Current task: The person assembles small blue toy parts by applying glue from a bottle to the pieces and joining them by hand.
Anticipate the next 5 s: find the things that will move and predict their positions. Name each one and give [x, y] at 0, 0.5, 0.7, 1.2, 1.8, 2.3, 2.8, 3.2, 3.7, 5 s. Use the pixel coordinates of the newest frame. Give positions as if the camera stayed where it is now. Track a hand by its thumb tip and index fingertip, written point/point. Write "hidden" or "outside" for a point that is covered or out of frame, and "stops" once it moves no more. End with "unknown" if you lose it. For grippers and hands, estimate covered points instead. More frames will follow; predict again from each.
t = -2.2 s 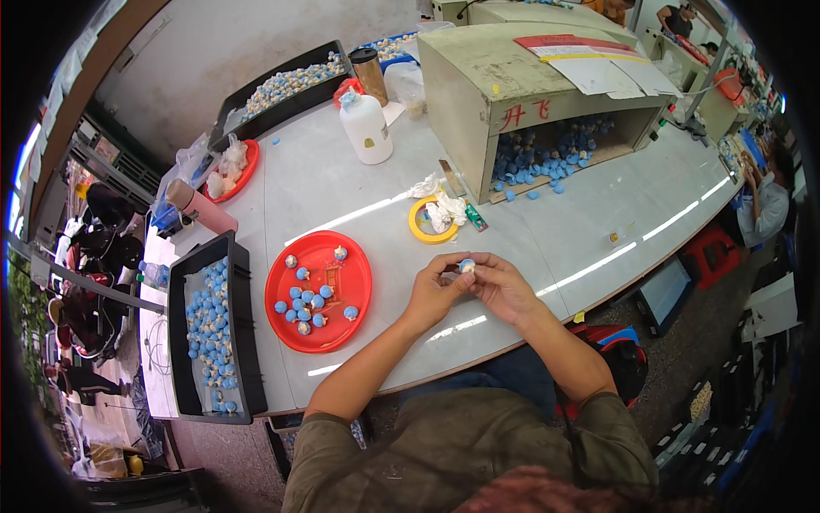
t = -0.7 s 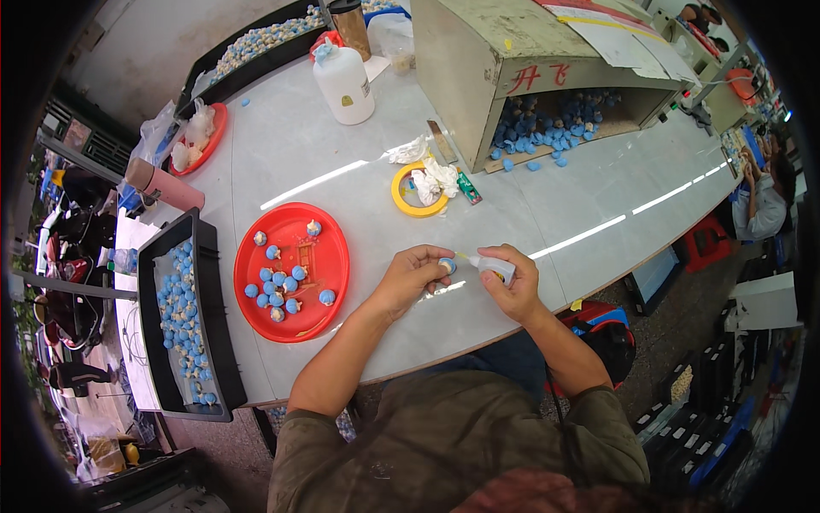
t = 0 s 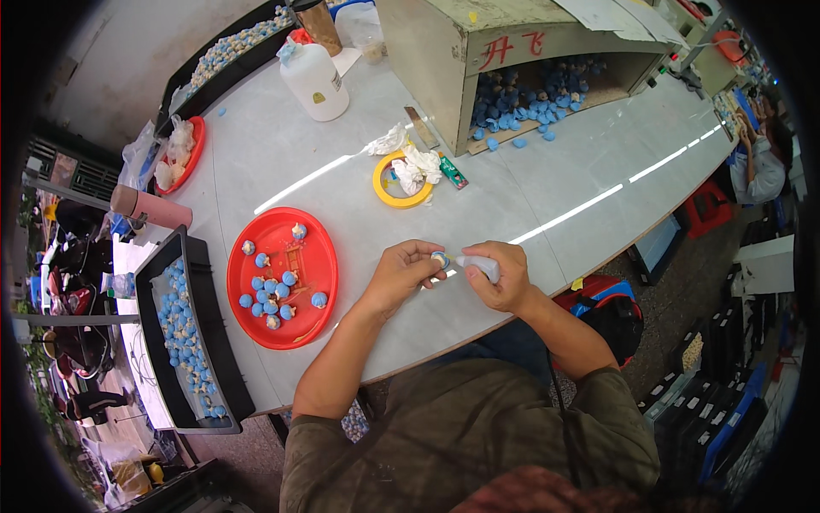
small translucent glue bottle: [480, 267] [478, 279] [479, 277] [477, 277] [503, 267] [488, 270] [492, 264] [540, 226] [621, 193] [608, 199]
blue and cream toy head: [438, 260] [435, 256] [435, 258] [435, 259] [432, 249] [436, 252] [433, 252] [437, 252] [433, 246] [425, 232]
left hand: [441, 260]/[444, 251] [435, 254]/[438, 247] [437, 255]/[439, 248] [435, 256]/[438, 249] [432, 254]/[432, 241] [441, 263]/[431, 242] [439, 265]/[429, 242] [443, 265]/[433, 240] [437, 254]/[430, 238] [428, 237]/[424, 225]
right hand: [470, 267]/[470, 251] [467, 276]/[469, 262] [468, 277]/[471, 263] [465, 275]/[469, 262] [485, 268]/[488, 250] [473, 269]/[475, 256] [478, 263]/[477, 251] [527, 232]/[530, 211] [607, 192]/[619, 182] [436, 228]/[429, 221]

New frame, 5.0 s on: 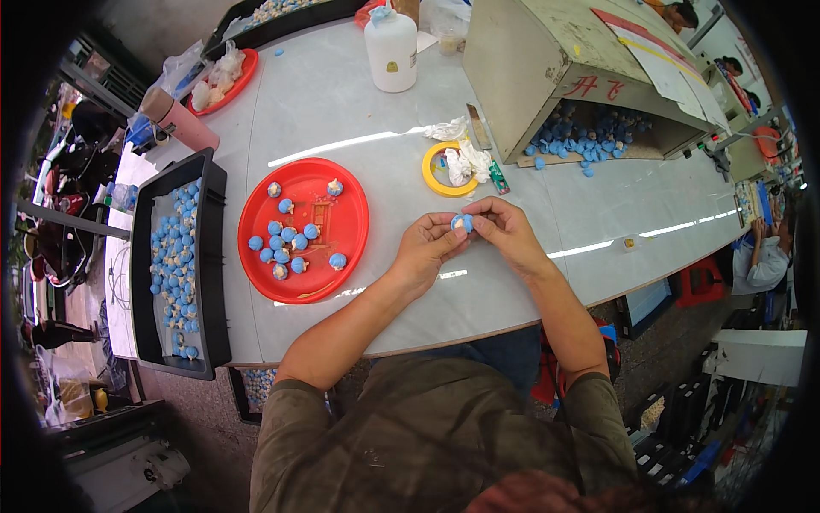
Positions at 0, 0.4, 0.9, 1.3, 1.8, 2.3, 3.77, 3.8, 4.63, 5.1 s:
blue and cream toy head: [459, 223] [464, 222] [469, 224] [470, 227] [466, 228] [462, 241] [460, 241] [460, 240] [468, 229] [466, 239]
left hand: [462, 228]/[458, 217] [454, 219]/[461, 217] [460, 224]/[464, 218] [462, 227]/[466, 219] [455, 214]/[466, 229] [458, 223]/[455, 237] [458, 224]/[455, 235] [457, 224]/[455, 235] [463, 228]/[462, 223] [466, 239]/[466, 233]
right hand: [473, 223]/[467, 214] [477, 221]/[469, 207] [478, 229]/[477, 211] [479, 232]/[479, 215] [464, 228]/[474, 230] [466, 218]/[471, 236] [466, 219]/[473, 238] [465, 218]/[472, 238] [482, 227]/[476, 221] [476, 239]/[472, 234]

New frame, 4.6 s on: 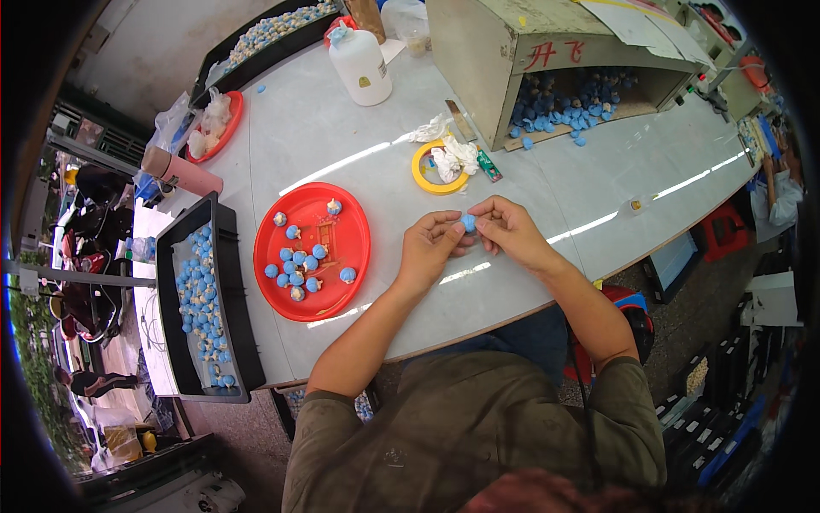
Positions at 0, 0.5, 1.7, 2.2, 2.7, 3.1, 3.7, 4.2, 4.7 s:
blue and cream toy head: [468, 223] [468, 233] [468, 234] [468, 235] [467, 228] [451, 226] [307, 247] hidden hidden
blue toy hair piece: [469, 222] [469, 232] [470, 232] [470, 234] [468, 227] [451, 224] [307, 245] hidden hidden
left hand: [462, 224]/[462, 219] [467, 234]/[467, 228] [467, 236]/[467, 229] [467, 235]/[466, 228] [458, 219]/[460, 224] [458, 224]/[453, 223] [312, 246]/[295, 230] [312, 236]/[286, 217] [467, 230]/[458, 214]
right hand: [480, 219]/[474, 214] [477, 231]/[473, 228] [479, 233]/[473, 227] [479, 234]/[473, 230] [475, 228]/[469, 225] [474, 231]/[466, 221] [572, 115]/[574, 102] [552, 103]/[552, 90] [484, 225]/[475, 207]

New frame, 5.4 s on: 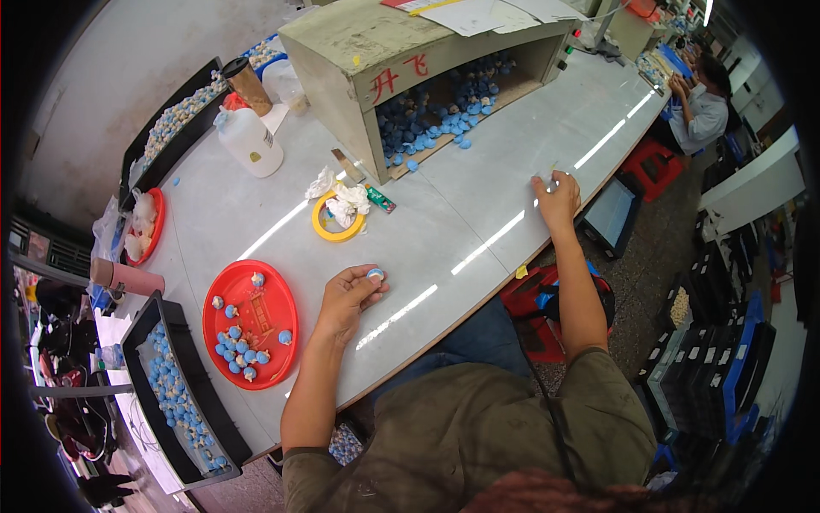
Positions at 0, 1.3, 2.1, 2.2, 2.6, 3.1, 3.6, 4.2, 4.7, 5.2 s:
small translucent glue bottle: [552, 183] [423, 279] [424, 292] [424, 292] [425, 292] [434, 278] [425, 282] [468, 229] [563, 181] [542, 178]
left hand: [376, 274]/[377, 267] [393, 288]/[395, 276] [390, 283]/[388, 273] [389, 283]/[389, 273] [388, 282]/[387, 274] [390, 287]/[379, 268] [391, 286]/[378, 268] [386, 278]/[380, 262] stops
right hand: [538, 183]/[556, 173] [416, 282]/[415, 270] [417, 292]/[417, 277] [415, 291]/[415, 276] [419, 292]/[419, 277] [428, 281]/[423, 266] [417, 286]/[416, 272] [466, 234]/[466, 216] [549, 180]/[563, 174] [470, 148]/[485, 138]

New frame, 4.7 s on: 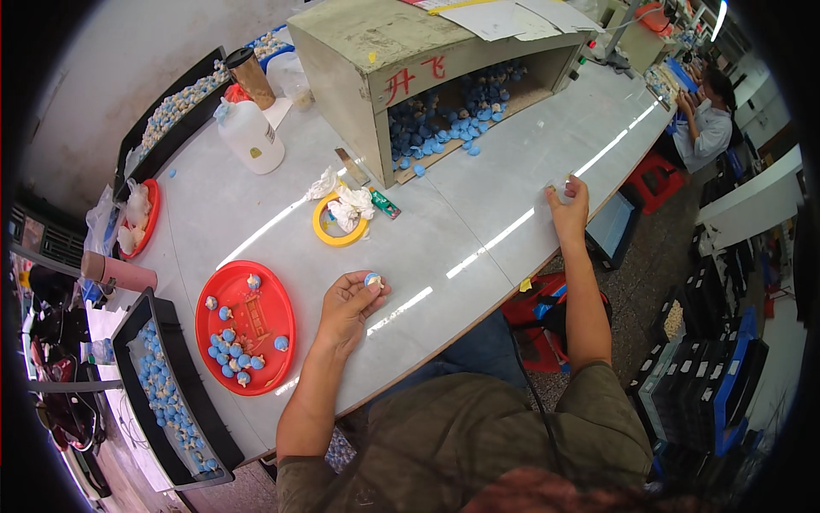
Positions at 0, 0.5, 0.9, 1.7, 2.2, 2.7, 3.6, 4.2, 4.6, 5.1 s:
small translucent glue bottle: [565, 191] [547, 188] stops
blue toy hair piece: hidden [473, 149] [394, 257] [379, 265] [377, 269] [379, 270] [379, 270] [368, 278] stops
left hand: [376, 283]/[374, 275] [380, 281]/[374, 273] [377, 273]/[373, 264] [361, 269]/[369, 263] [366, 270]/[372, 265] [369, 272]/[372, 266] [365, 267]/[372, 264] [356, 269]/[368, 277] [362, 269]/[369, 281] [364, 270]/[371, 280]
right hand: [550, 189]/[563, 184] [471, 154]/[486, 145] [400, 268]/[393, 250] [382, 272]/[379, 258] [381, 270]/[377, 260] [383, 269]/[382, 257] [380, 274]/[383, 266] [364, 260]/[377, 276] stops

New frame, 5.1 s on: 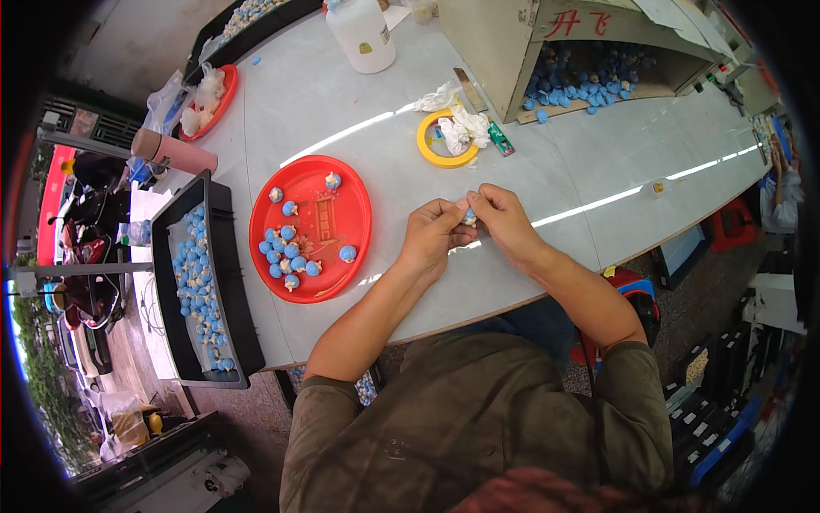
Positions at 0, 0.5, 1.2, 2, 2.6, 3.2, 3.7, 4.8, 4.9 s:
blue and cream toy head: [469, 217] [467, 214] [470, 202] [471, 203] [475, 209] [472, 205] [439, 184] [446, 181] [446, 182]
blue toy hair piece: [469, 213] [467, 210] [471, 200] [471, 205] [475, 213] [471, 206] [436, 181] stops
crumpled white tissue: [464, 131] [464, 131] [464, 131] [464, 131] [464, 131] [464, 131] [462, 130] [444, 162] [443, 160]
left hand: [463, 199]/[466, 212] [461, 197]/[463, 211] [458, 196]/[463, 195] [469, 212]/[465, 194] [469, 220]/[472, 200] [470, 214]/[471, 194] [441, 184]/[438, 172] stops
right hand: [471, 194]/[480, 213] [471, 191]/[477, 213] [482, 201]/[475, 194] [485, 210]/[483, 162] [488, 215]/[488, 166] [484, 219]/[495, 160] [473, 139]/[482, 133] [468, 178]/[459, 170] [468, 180]/[457, 172]

